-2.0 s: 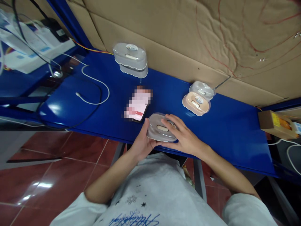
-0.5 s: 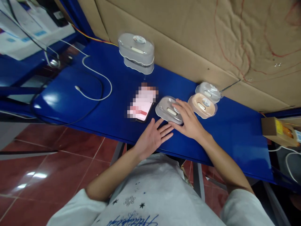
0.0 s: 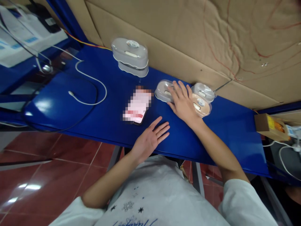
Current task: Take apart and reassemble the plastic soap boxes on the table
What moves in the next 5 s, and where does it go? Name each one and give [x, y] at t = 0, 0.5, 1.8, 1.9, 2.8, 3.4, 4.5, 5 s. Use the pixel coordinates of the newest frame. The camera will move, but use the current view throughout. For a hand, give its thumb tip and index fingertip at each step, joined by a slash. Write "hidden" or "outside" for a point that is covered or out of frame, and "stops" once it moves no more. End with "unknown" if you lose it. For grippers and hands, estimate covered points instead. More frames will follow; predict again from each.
clear soap box lid with sticker: [166, 90] [171, 82] stops
gray slotted soap tray: [165, 92] [170, 86] stops
clear soap box lid with sticker: [204, 91] [204, 91] [205, 95] [211, 99] [195, 118] [196, 105] stops
gray slotted soap tray: [203, 94] [203, 94] [204, 97] [209, 102] [178, 136] [176, 136] [188, 119] [188, 119]
cream soap box base: hidden hidden hidden hidden [177, 136] [176, 136] [172, 141] [177, 139]
clear soap box lid with sticker: [201, 105] [201, 105] [196, 103] [195, 102] [202, 91] stops
peach slotted soap tray: [200, 107] [200, 107] [195, 105] [195, 104] [201, 94] stops
left hand: [154, 122]/[162, 116] [158, 125]/[167, 124] [192, 115]/[202, 112] [191, 115]/[202, 111] [171, 148]/[174, 126] [171, 148]/[171, 122] [149, 147]/[148, 136] [156, 132]/[171, 134]
right hand: [167, 102]/[166, 84] [213, 96]/[207, 87] [202, 105]/[209, 87] [206, 110]/[214, 92] [188, 133]/[191, 107] [178, 150]/[173, 134] [172, 156]/[169, 148] [182, 150]/[176, 139]

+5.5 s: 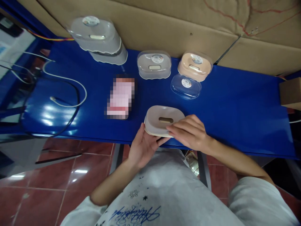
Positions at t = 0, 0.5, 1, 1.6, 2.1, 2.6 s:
clear soap box lid with sticker: [186, 86] [186, 86] [186, 86] [182, 92] [163, 111] [165, 111]
gray slotted soap tray: [165, 120] [164, 114] [166, 110] [164, 111] stops
cream soap box base: [163, 127] [164, 115] [166, 112] stops
left hand: [144, 121]/[161, 118] [146, 115]/[160, 109] [151, 111]/[160, 105] [148, 111]/[157, 102] [149, 111]/[163, 106] [152, 114]/[159, 105]
right hand: [172, 132]/[163, 129] [170, 131]/[161, 126] [169, 129]/[160, 120] [181, 104]/[186, 90] [169, 129]/[166, 109] [173, 129]/[169, 109]

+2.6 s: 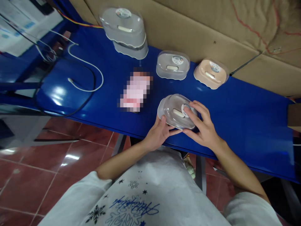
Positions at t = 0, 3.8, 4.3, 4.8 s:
clear soap box lid with sticker: [180, 111] [240, 100] stops
gray slotted soap tray: [176, 113] [237, 103] stops
cream soap box base: [178, 114] [235, 103] stops
right hand: [183, 130]/[186, 110] [212, 109]/[209, 102] unknown

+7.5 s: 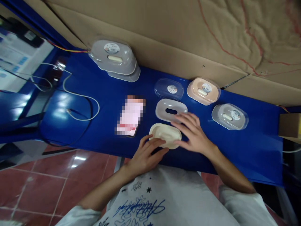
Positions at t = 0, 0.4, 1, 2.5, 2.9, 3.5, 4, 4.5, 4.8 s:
clear soap box lid with sticker: [169, 89] [169, 89] [169, 89] [177, 109] [169, 126] [169, 132] [168, 127] [174, 137] [176, 137]
gray slotted soap tray: [171, 110] [171, 110] [170, 111] [164, 132] [163, 126] [163, 129] [165, 126] [170, 130] [172, 131]
cream soap box base: [166, 136] [166, 137] [163, 136] [164, 131] [167, 126] [166, 130] [167, 127] [170, 136] [171, 137]
left hand: [160, 151]/[166, 150] [145, 143]/[148, 128] [153, 136]/[155, 126] [149, 123]/[155, 117] [151, 125]/[155, 112] [173, 149]/[152, 118] [168, 137]/[154, 112] [175, 146]/[174, 125] [178, 148]/[176, 127]
right hand: [172, 141]/[169, 124] [173, 148]/[170, 142] [179, 125]/[173, 114] [176, 120]/[180, 103] [168, 143]/[171, 125] [169, 147]/[173, 140] [164, 144]/[167, 133] [186, 141]/[186, 116] [189, 141]/[181, 120]

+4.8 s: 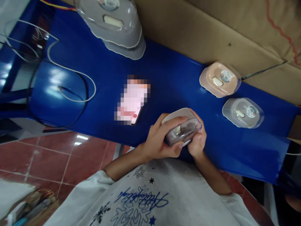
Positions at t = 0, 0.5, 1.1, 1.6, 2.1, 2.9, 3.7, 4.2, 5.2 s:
clear soap box lid with sticker: [183, 131] [185, 132] [177, 107] [181, 73] stops
gray slotted soap tray: [181, 124] [183, 126] [175, 108] [179, 76] stops
cream soap box base: [178, 130] [181, 129] [175, 107] [178, 76] stops
clear soap box lid with sticker: [222, 78] [222, 78] [222, 78] [218, 78] [192, 123] [185, 129] [208, 89] [215, 83] [215, 83]
peach slotted soap tray: [219, 81] [219, 81] [219, 81] [215, 80] [186, 121] [176, 126] [171, 130] [189, 116] [201, 102]
cream soap box base: hidden hidden hidden hidden [173, 122] [165, 129] [168, 132] [171, 129] [174, 125]
left hand: [185, 144]/[187, 119] [186, 143]/[190, 119] [171, 127]/[155, 101] [175, 134]/[176, 117] [166, 123]/[169, 112] [162, 115]/[170, 109] [152, 113]/[167, 113] [165, 122]/[161, 108] [156, 114]/[172, 116]
right hand: [198, 136]/[191, 112] [200, 135]/[193, 111] [175, 122]/[179, 104] [205, 92]/[222, 70] [183, 132]/[197, 116] [172, 140]/[192, 121] [196, 105]/[207, 83] [186, 130]/[188, 112] [188, 124]/[194, 106]

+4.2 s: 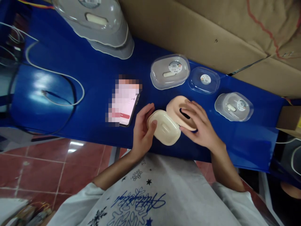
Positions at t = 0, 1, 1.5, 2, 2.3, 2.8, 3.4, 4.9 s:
clear soap box lid with sticker: [204, 80] [204, 80] [204, 80] [204, 80] [204, 80] [201, 82] [180, 120] [182, 120]
peach slotted soap tray: [182, 113] [192, 98] [173, 115] [170, 112] [170, 116] [165, 117] [172, 119] [176, 118]
cream soap box base: [164, 127] [166, 122] [171, 117] [165, 120] [171, 116] [165, 117] [174, 120] [178, 120]
left hand: [157, 121]/[153, 107] [147, 113]/[165, 114] [153, 112]/[173, 112] [154, 120]/[168, 108] [162, 124]/[172, 115] [152, 115]/[162, 109] [159, 117]/[173, 112] [166, 121]/[181, 117]
right hand: [180, 128]/[180, 109] [181, 122]/[186, 103] [170, 133]/[167, 123] [173, 131]/[170, 120] [170, 136]/[166, 125] [193, 98]/[200, 80] [179, 136]/[187, 115] [173, 137]/[188, 120]

